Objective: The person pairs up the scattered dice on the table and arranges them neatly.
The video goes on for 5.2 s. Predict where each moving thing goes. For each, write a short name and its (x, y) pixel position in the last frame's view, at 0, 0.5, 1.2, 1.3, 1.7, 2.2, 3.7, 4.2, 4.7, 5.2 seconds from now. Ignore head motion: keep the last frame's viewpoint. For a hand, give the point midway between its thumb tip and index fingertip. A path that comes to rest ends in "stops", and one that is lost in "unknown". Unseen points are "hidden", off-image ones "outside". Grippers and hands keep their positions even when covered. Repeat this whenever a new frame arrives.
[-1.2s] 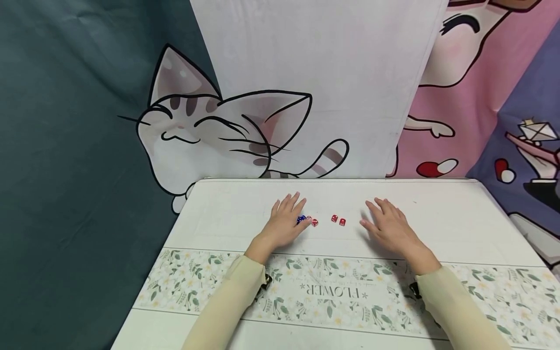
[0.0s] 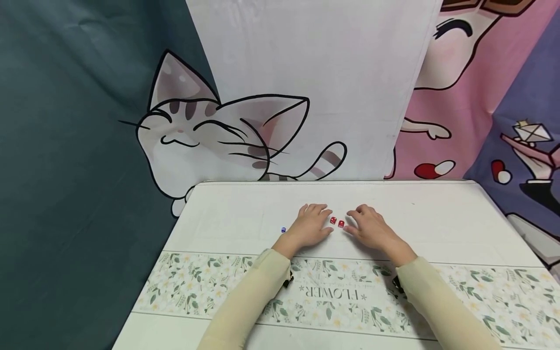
red die: (341, 224) (341, 224) (343, 224) (343, 224) (343, 228) (343, 233) (333, 250) (332, 256) (333, 260) (333, 265)
left hand: (332, 219) (340, 222) (341, 224) (341, 225) (342, 230) (340, 235) (329, 254) (328, 259) (329, 264) (329, 269)
right hand: (347, 221) (345, 224) (344, 226) (344, 227) (345, 231) (344, 236) (335, 253) (335, 259) (335, 264) (334, 269)

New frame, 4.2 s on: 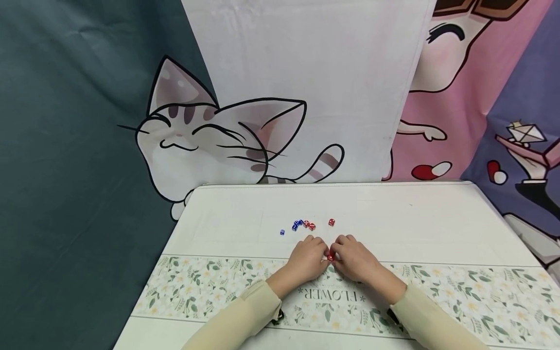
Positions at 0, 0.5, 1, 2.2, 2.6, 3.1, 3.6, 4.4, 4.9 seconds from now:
red die: (331, 258) (332, 262) (331, 266) (333, 279) (333, 283) stops
left hand: (327, 261) (327, 266) (327, 271) (330, 283) (330, 287) (331, 289) (328, 276) (329, 231) (330, 223)
right hand: (333, 261) (333, 266) (333, 270) (334, 283) (335, 286) stops

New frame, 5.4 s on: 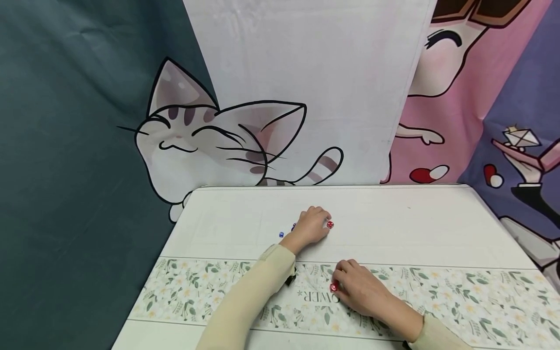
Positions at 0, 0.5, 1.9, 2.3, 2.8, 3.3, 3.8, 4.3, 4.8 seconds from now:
red die: (330, 225) (330, 224) (330, 233) (329, 239) (327, 250) (324, 260) (323, 269) (322, 278) (323, 284)
left hand: (329, 223) (330, 226) (328, 235) (326, 242) (324, 253) (322, 263) (321, 272) (319, 281) (321, 288)

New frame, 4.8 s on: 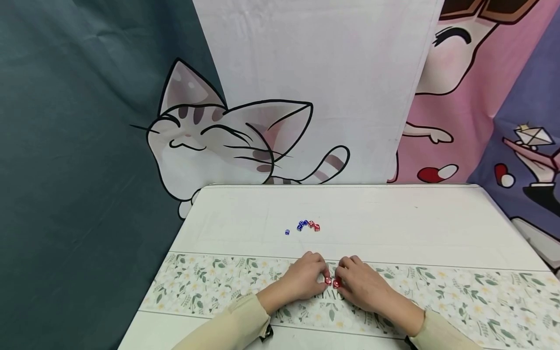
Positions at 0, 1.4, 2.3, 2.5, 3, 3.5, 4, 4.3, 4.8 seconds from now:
right hand: (338, 287) (338, 265) (324, 233) (322, 230) (319, 229) (317, 229) (318, 231) (319, 233) (322, 239)

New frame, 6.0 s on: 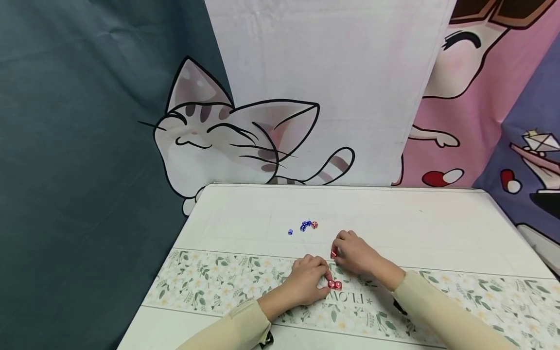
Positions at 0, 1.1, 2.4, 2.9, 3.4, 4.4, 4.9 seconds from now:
red die: (333, 255) (338, 266) stops
left hand: (330, 289) (330, 289) (315, 228) (315, 225) (315, 226) (314, 228) (315, 231)
right hand: (335, 258) (340, 269) stops

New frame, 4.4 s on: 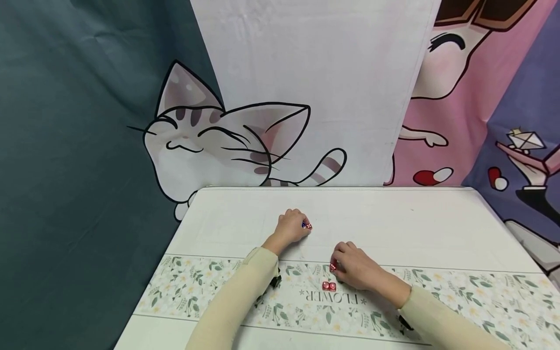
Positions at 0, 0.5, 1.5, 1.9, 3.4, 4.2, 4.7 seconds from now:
red die: (309, 227) (310, 229) (316, 241) (318, 249) (324, 267) stops
left hand: (308, 230) (309, 232) (315, 244) (317, 252) (323, 271) stops
right hand: (334, 271) (333, 271) (333, 271) (333, 271) (331, 271) (331, 271) (329, 253)

